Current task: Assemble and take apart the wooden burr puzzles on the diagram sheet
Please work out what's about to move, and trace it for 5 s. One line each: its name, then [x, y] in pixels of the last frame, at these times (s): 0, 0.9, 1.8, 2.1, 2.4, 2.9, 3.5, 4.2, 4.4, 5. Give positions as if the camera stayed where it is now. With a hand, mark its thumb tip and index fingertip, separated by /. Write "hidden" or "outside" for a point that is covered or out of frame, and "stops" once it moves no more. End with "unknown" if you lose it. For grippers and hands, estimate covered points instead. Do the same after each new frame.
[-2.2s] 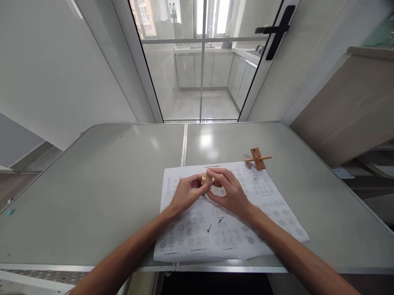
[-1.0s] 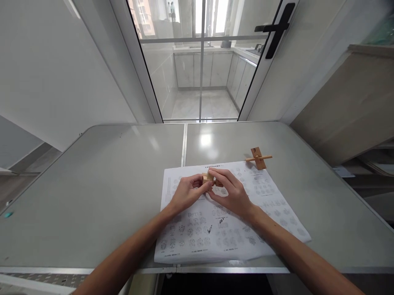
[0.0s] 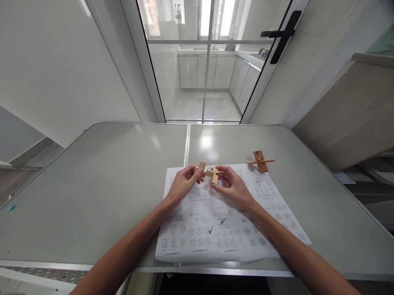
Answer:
light wooden block burr puzzle: [211, 174] [211, 178] [212, 182] [213, 184] [214, 186] [214, 186] [214, 184] [211, 184] [211, 179] [235, 161]
left hand: [204, 168]/[205, 173] [203, 169]/[209, 169] [205, 172]/[207, 172] [208, 177]/[210, 174] [210, 178]/[211, 176] [210, 183]/[214, 177] [221, 199]/[217, 175] [218, 197]/[214, 173] [217, 193]/[208, 166] [208, 183]/[204, 167]
right hand: [212, 185]/[214, 169] [222, 182]/[209, 171] [219, 191]/[208, 175] [218, 194]/[209, 179] [218, 191]/[208, 177] [213, 192]/[208, 180] [217, 184]/[211, 176] [217, 177]/[214, 184] [217, 175]/[219, 189] [235, 162]/[234, 170]

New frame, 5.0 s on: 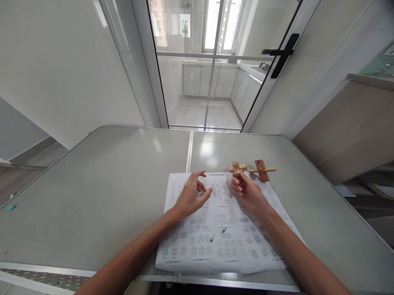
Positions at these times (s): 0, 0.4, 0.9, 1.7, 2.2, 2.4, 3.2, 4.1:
light wooden block burr puzzle: [238, 169] [242, 169] [246, 168] [249, 171] stops
brown flat-slat wooden burr puzzle: [262, 170] [262, 170] [262, 170] [262, 170] [262, 170] [262, 170] [260, 167] [241, 168]
left hand: [210, 189]/[207, 174] [211, 190]/[210, 177] [211, 190]/[211, 179] [212, 190]/[212, 182] [212, 190]/[213, 183] stops
right hand: [238, 169]/[236, 177] [243, 170]/[243, 172] [247, 167]/[246, 169] [260, 163]/[255, 169] [260, 165]/[258, 161] [260, 165]/[259, 162] [264, 166]/[261, 166] [246, 176]/[245, 188]

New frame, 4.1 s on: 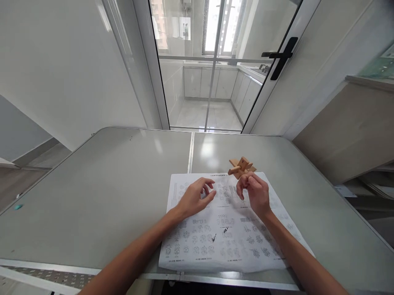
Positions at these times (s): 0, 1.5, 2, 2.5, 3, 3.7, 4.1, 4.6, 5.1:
brown flat-slat wooden burr puzzle: [242, 168] [216, 187] [218, 186] [209, 177] [210, 183] [215, 185] [212, 186] [213, 185] [209, 186]
left hand: [216, 192]/[216, 185] [221, 206]/[215, 175] [221, 208]/[216, 177] [214, 189]/[201, 167] [218, 197]/[209, 171] [220, 197]/[214, 174] [215, 187]/[213, 184] [211, 183]/[215, 177] [201, 173]/[204, 168]
right hand: [247, 177]/[246, 188] [224, 183]/[220, 182] [229, 180]/[224, 180] [229, 177]/[226, 177] [218, 188]/[216, 190] [216, 191]/[212, 194] [214, 194]/[215, 200] [214, 194]/[216, 199] [216, 198]/[219, 201]

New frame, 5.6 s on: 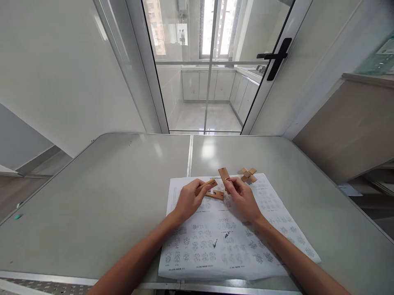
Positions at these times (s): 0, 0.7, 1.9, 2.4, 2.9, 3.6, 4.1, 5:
brown flat-slat wooden burr puzzle: [217, 187] [219, 194] [216, 197] [215, 201] [214, 197] [199, 183] [197, 182] [191, 184]
left hand: [209, 185]/[207, 191] [221, 207]/[211, 205] [216, 205]/[210, 196] [217, 206]/[216, 193] [221, 213]/[216, 193] [208, 190]/[202, 177] [203, 189]/[201, 176] [203, 186]/[207, 184]
right hand: [226, 180]/[225, 186] [222, 185]/[221, 189] [221, 186]/[218, 187] [222, 187]/[216, 187] [222, 186]/[219, 185] [223, 186]/[220, 185] [223, 186]/[220, 185] [238, 173]/[244, 166]

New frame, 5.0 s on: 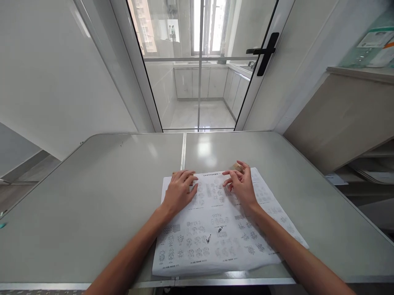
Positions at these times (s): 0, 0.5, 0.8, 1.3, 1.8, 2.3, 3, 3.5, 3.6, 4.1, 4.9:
light wooden block burr puzzle: [237, 168] [236, 167] [218, 173] [207, 192] [204, 187] [208, 196] [206, 194] [205, 193] [206, 195] [205, 193] [209, 192]
left hand: [196, 184]/[199, 182] [209, 202]/[215, 204] [207, 193]/[208, 187] [215, 206]/[211, 182] [213, 198]/[204, 179] [217, 211]/[212, 184] [218, 211]/[210, 183] [215, 204]/[210, 180] [208, 192]/[210, 181] [198, 181]/[203, 185] [206, 191]/[210, 185]
right hand: [230, 170]/[236, 162] [231, 171]/[234, 166] [225, 173]/[223, 179] [217, 191]/[217, 198] [214, 186]/[212, 188] [213, 198]/[209, 200] [212, 199]/[211, 197] [209, 199]/[209, 183] [209, 200]/[206, 186] [207, 203]/[208, 196] [213, 189]/[211, 187]

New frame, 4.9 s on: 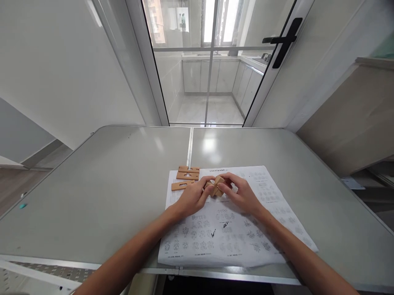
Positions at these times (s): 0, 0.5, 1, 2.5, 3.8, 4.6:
light wooden block burr puzzle: [216, 187] [213, 186] [211, 189] [212, 188] [179, 201] [180, 195]
left hand: [212, 185]/[215, 180] [209, 180]/[209, 179] [205, 172]/[201, 183] [221, 205]/[215, 178] [186, 200]/[178, 187] [176, 163]/[173, 163]
right hand: [219, 184]/[217, 182] [215, 195]/[214, 195] [212, 201]/[208, 203] [220, 180]/[214, 178] [219, 183]/[214, 180] [218, 184]/[213, 182]

